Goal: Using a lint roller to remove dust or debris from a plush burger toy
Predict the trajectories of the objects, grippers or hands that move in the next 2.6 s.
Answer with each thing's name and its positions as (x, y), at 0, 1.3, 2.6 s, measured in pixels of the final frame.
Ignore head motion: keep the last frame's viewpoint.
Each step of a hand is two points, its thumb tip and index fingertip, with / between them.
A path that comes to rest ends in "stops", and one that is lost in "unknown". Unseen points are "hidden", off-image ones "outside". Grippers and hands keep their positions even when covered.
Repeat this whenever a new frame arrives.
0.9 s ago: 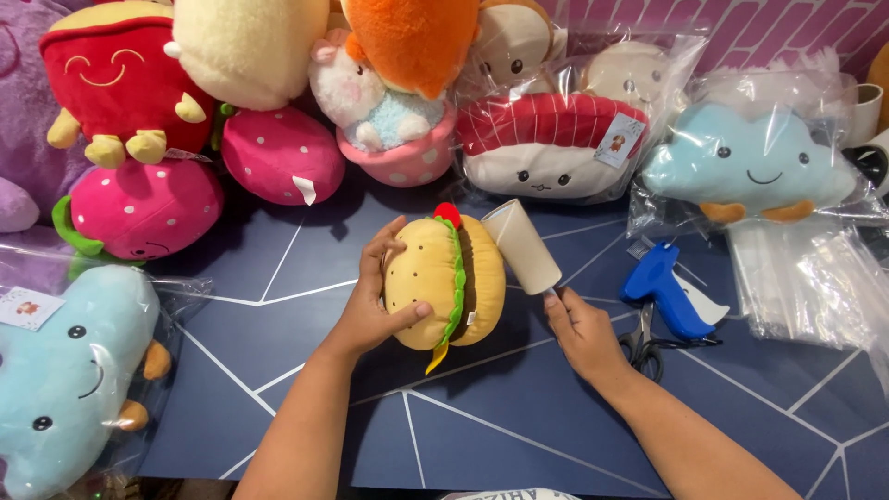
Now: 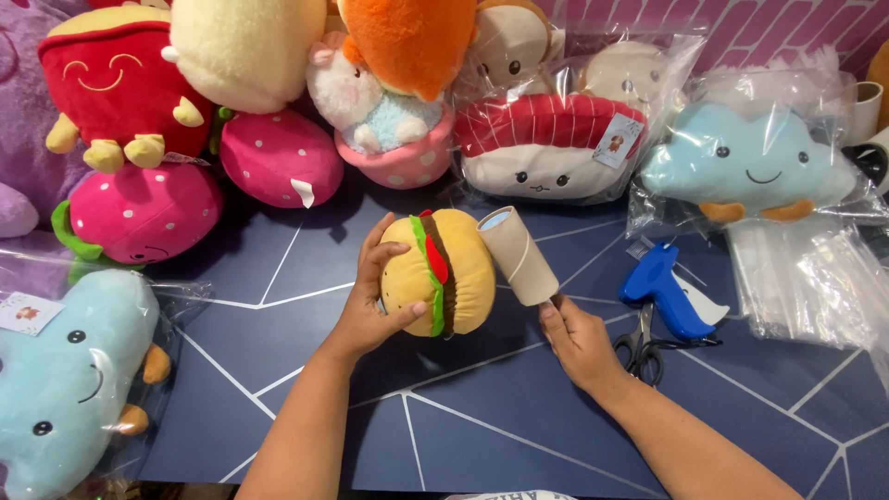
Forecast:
left hand: (424, 306)/(408, 246) (446, 352)/(425, 267) (428, 339)/(432, 265)

